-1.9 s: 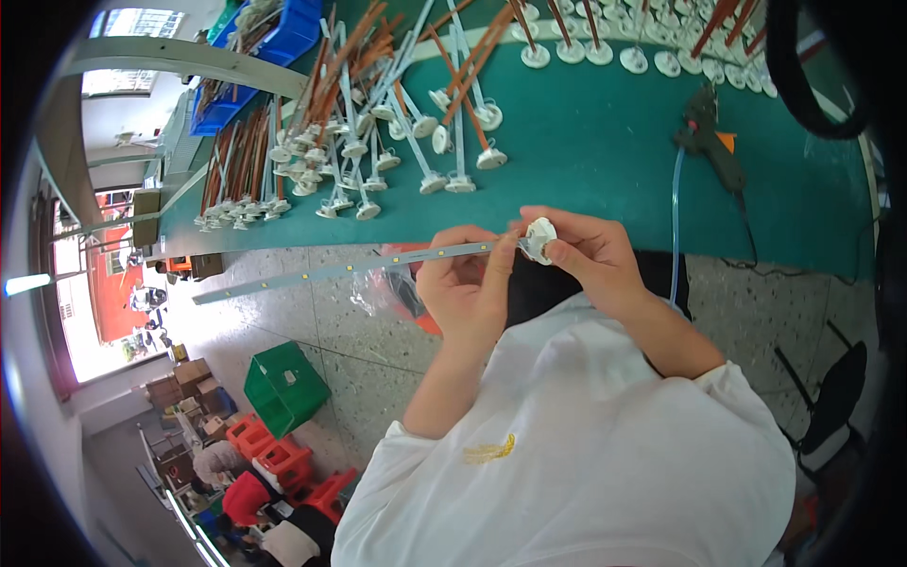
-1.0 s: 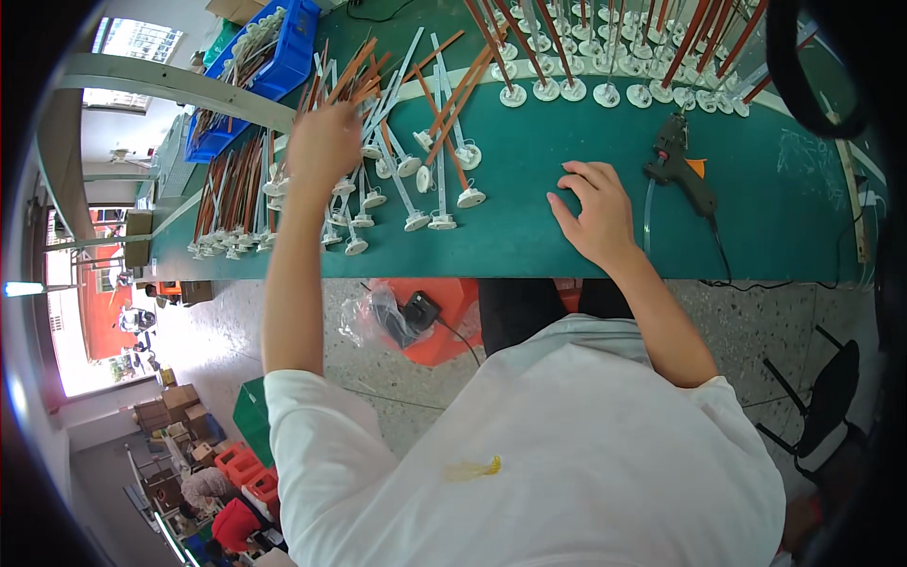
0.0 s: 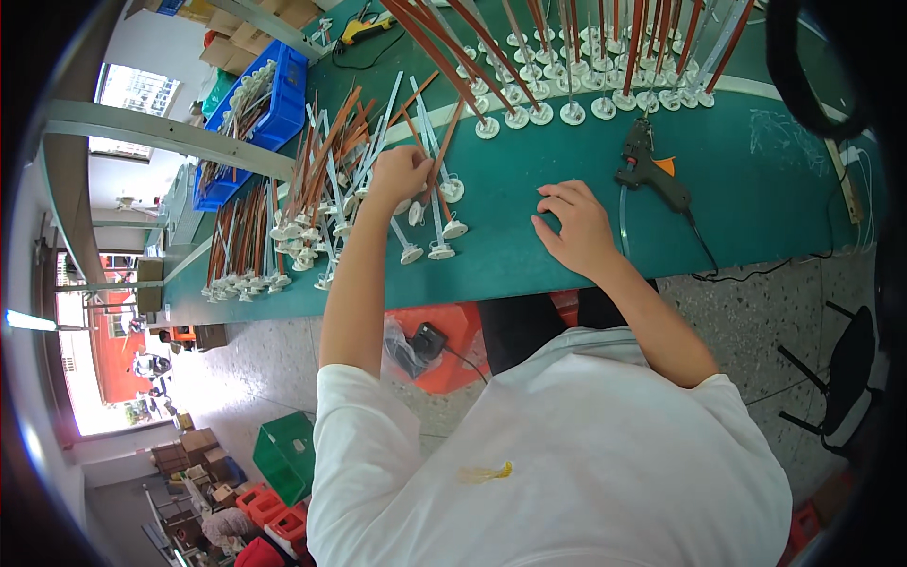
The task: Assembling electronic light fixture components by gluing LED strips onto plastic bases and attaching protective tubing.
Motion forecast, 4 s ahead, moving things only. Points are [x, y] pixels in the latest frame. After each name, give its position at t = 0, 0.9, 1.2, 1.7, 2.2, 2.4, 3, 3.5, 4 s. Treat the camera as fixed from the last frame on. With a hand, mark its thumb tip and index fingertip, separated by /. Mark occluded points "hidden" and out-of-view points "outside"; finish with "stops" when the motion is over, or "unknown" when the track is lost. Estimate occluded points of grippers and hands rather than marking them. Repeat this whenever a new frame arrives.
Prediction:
LED strip with round white base: [415, 139] [331, 115] [401, 166] [428, 224] [424, 261] [416, 273] [360, 252] hidden hidden
left hand: [433, 162]/[420, 165] [373, 167]/[377, 158] [418, 246]/[448, 246] [442, 280]/[504, 247] [480, 283]/[476, 264] [485, 291]/[483, 275] [477, 272]/[479, 270] [312, 194]/[305, 196] [426, 181]/[417, 181]
right hand: [542, 219]/[547, 210] [536, 229]/[539, 213] [503, 311]/[508, 280] [497, 360]/[524, 291] [525, 344]/[538, 268] [528, 348]/[537, 278] [515, 319]/[521, 262] [527, 246]/[532, 239] [528, 250]/[533, 247]

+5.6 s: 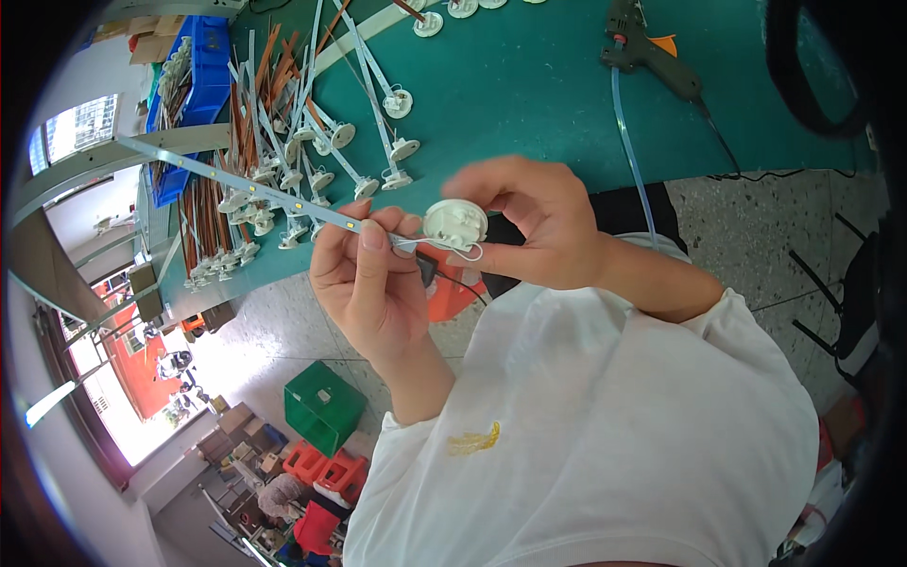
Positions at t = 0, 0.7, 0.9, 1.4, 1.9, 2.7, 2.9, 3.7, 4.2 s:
LED strip with round white base: [283, 200] [261, 249] [267, 246] [303, 283] [296, 292] [333, 292] [334, 296] [334, 296] [339, 290]
left hand: [363, 239]/[352, 203] [377, 249]/[353, 220] [376, 247]/[353, 222] [375, 244]/[341, 225] [358, 255]/[328, 238] [396, 257]/[388, 240] [410, 252]/[393, 243] [419, 252]/[395, 245] [433, 246]/[411, 244]
right hand: [465, 268]/[445, 190] [479, 291]/[437, 233] [471, 298]/[436, 236] [476, 277]/[473, 226] [472, 275]/[458, 210] [485, 249]/[471, 203] [491, 260]/[464, 193] [499, 265]/[458, 187] [496, 273]/[463, 201]

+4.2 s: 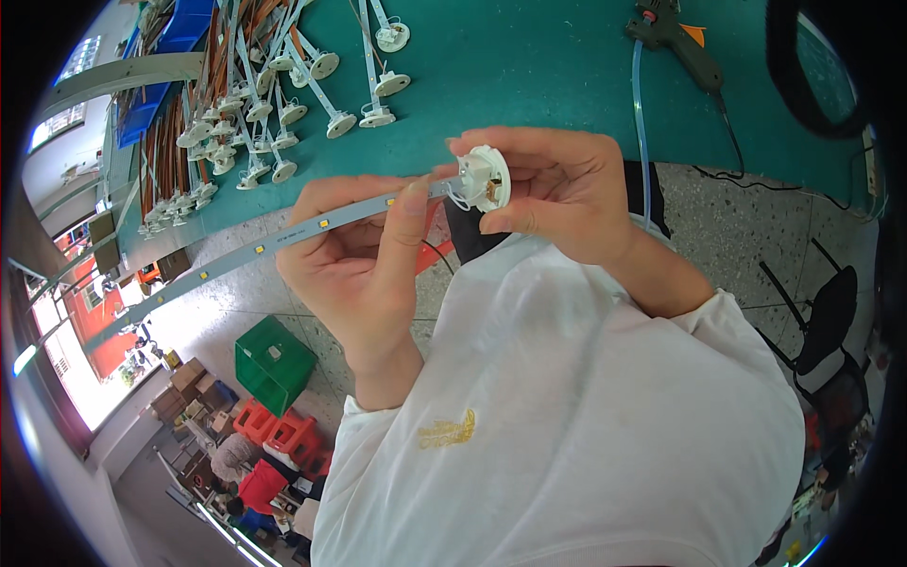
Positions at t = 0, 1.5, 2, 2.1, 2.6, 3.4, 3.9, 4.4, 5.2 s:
LED strip with round white base: [295, 234] [201, 63] stops
LED strip with round white base: [376, 38] [364, 30] [335, 12] outside [360, 46] stops
LED strip with round white base: outside outside outside outside outside outside [241, 42] [264, 104] [297, 210]
left hand: [417, 185]/[391, 180] [380, 17]/[360, 18] [353, 21]/[343, 13] [339, 17]/[334, 9] [348, 27]/[344, 14] [346, 30]/[333, 41] [331, 166]/[337, 153] [372, 177]/[343, 138] [424, 180]/[379, 147]
right hand: [484, 228]/[457, 139] [501, 98]/[508, 90] [499, 104]/[505, 97] [499, 105]/[504, 99] [495, 112]/[501, 105] [496, 115]/[503, 112] [452, 222]/[426, 151] [488, 201]/[472, 146] [514, 222]/[500, 112]

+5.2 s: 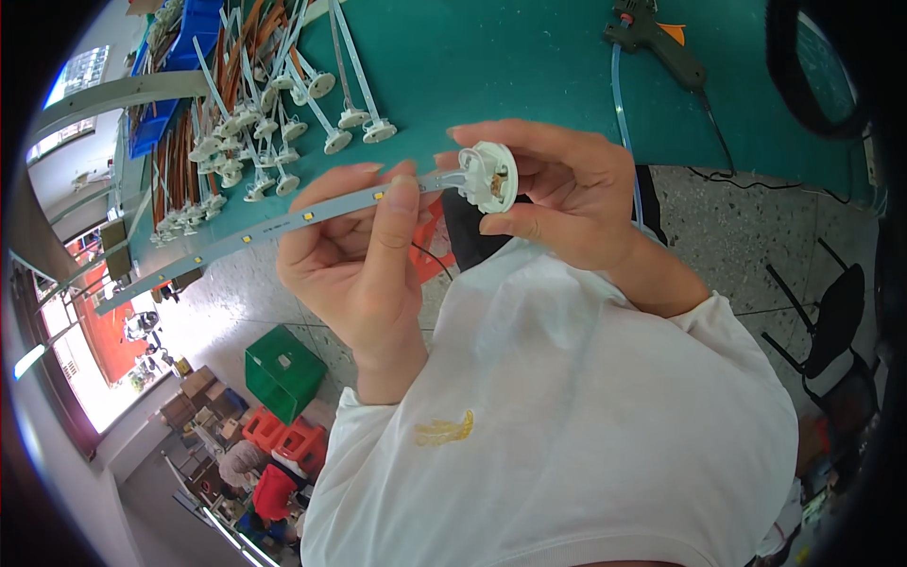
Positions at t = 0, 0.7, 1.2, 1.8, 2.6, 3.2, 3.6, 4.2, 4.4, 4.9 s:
LED strip with round white base: [291, 223] [292, 226] [304, 219] [312, 234] [310, 227] [311, 215] [307, 198] [304, 252] [308, 278] [304, 245]
left hand: [397, 194]/[358, 167] [402, 192]/[358, 168] [420, 185]/[375, 163] [415, 192]/[374, 172] [417, 185]/[376, 171] [428, 180]/[388, 164] [424, 171]/[392, 156] [439, 204]/[393, 183] [449, 226]/[399, 212] [441, 209]/[400, 192]
right hand: [488, 230]/[467, 129] [488, 231]/[468, 131] [493, 222]/[474, 130] [494, 222]/[484, 124] [495, 223]/[483, 129] [498, 219]/[481, 132] [496, 221]/[483, 129] [503, 242]/[505, 148] [506, 258]/[505, 164] [505, 256]/[495, 155]

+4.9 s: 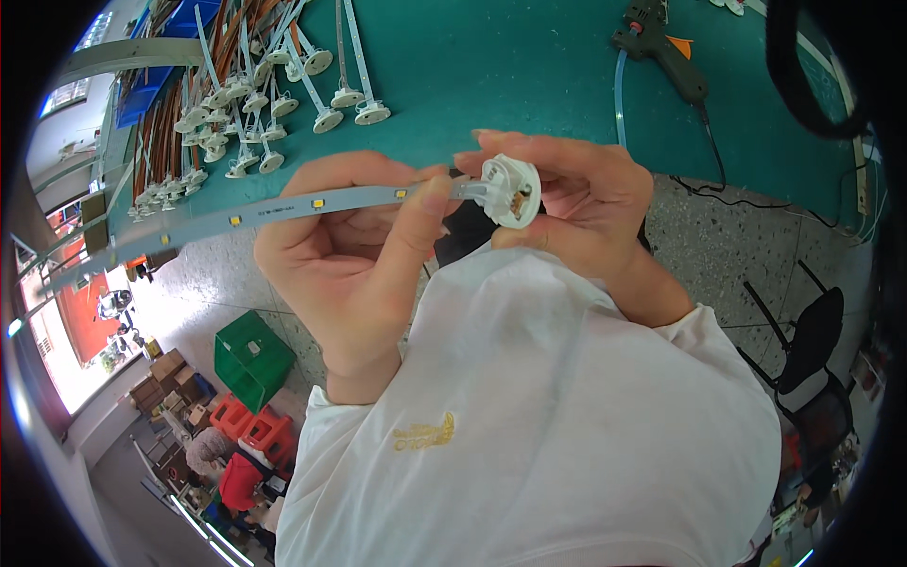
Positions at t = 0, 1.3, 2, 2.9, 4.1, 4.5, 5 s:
LED strip with round white base: [291, 208] [210, 78] outside stops
LED strip with round white base: hidden [253, 119] [253, 119] [250, 107] [433, 95] [486, 98] [369, 2]
left hand: [439, 188]/[397, 166] [240, 70]/[233, 66] [280, 44]/[282, 38] [270, 93]/[264, 90] [402, 251]/[376, 238] [408, 263]/[367, 211] [361, 101]/[346, 103]
right hand: [497, 246]/[499, 139] [500, 105]/[507, 83] [503, 108]/[505, 97] [499, 112]/[505, 103] [409, 198]/[401, 190] [410, 218]/[404, 204] [463, 128]/[462, 107]

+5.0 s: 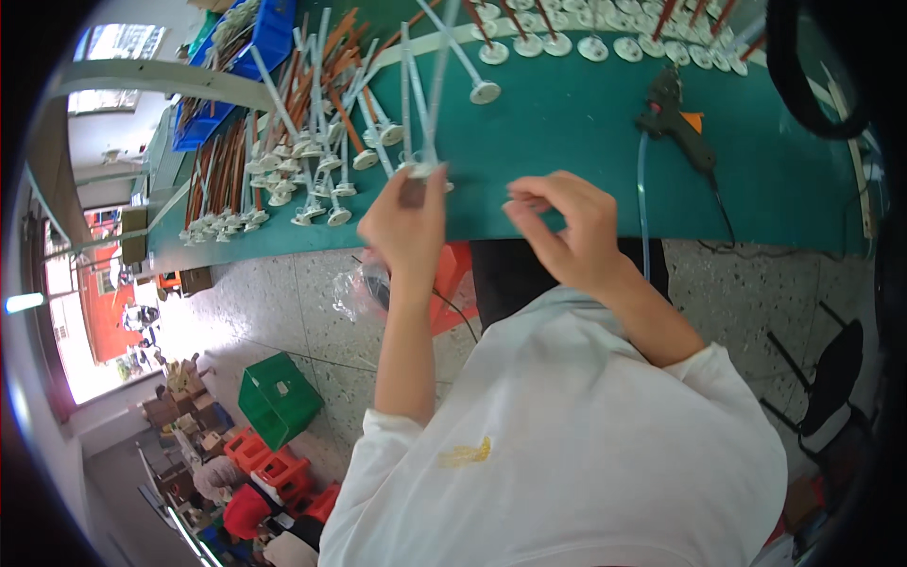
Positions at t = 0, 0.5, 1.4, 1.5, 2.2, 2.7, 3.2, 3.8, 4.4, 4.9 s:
LED strip with round white base: [438, 82] [473, 87] stops
LED strip with round white base: [374, 137] [374, 137] [363, 163] [365, 162] stops
LED strip with round white base: [346, 122] [346, 122] [346, 122] [346, 122] [363, 117] [341, 136] [413, 204] [458, 264] [443, 276] [417, 284]
left hand: [432, 174]/[417, 173] [372, 131]/[362, 128] [361, 142]/[358, 130] [363, 136]/[358, 128] [367, 163]/[359, 174] [371, 252]/[392, 247] [427, 277]/[431, 252] [433, 263]/[424, 231] [463, 264]/[457, 248] [471, 264]/[463, 246]
right hand: [521, 207]/[521, 189] [563, 178]/[567, 171] [562, 184]/[565, 175] [561, 184]/[564, 175] [560, 185]/[565, 178] [496, 266]/[490, 235] [495, 295]/[470, 247] [516, 271]/[511, 216] [521, 290]/[515, 220] [529, 283]/[516, 216]

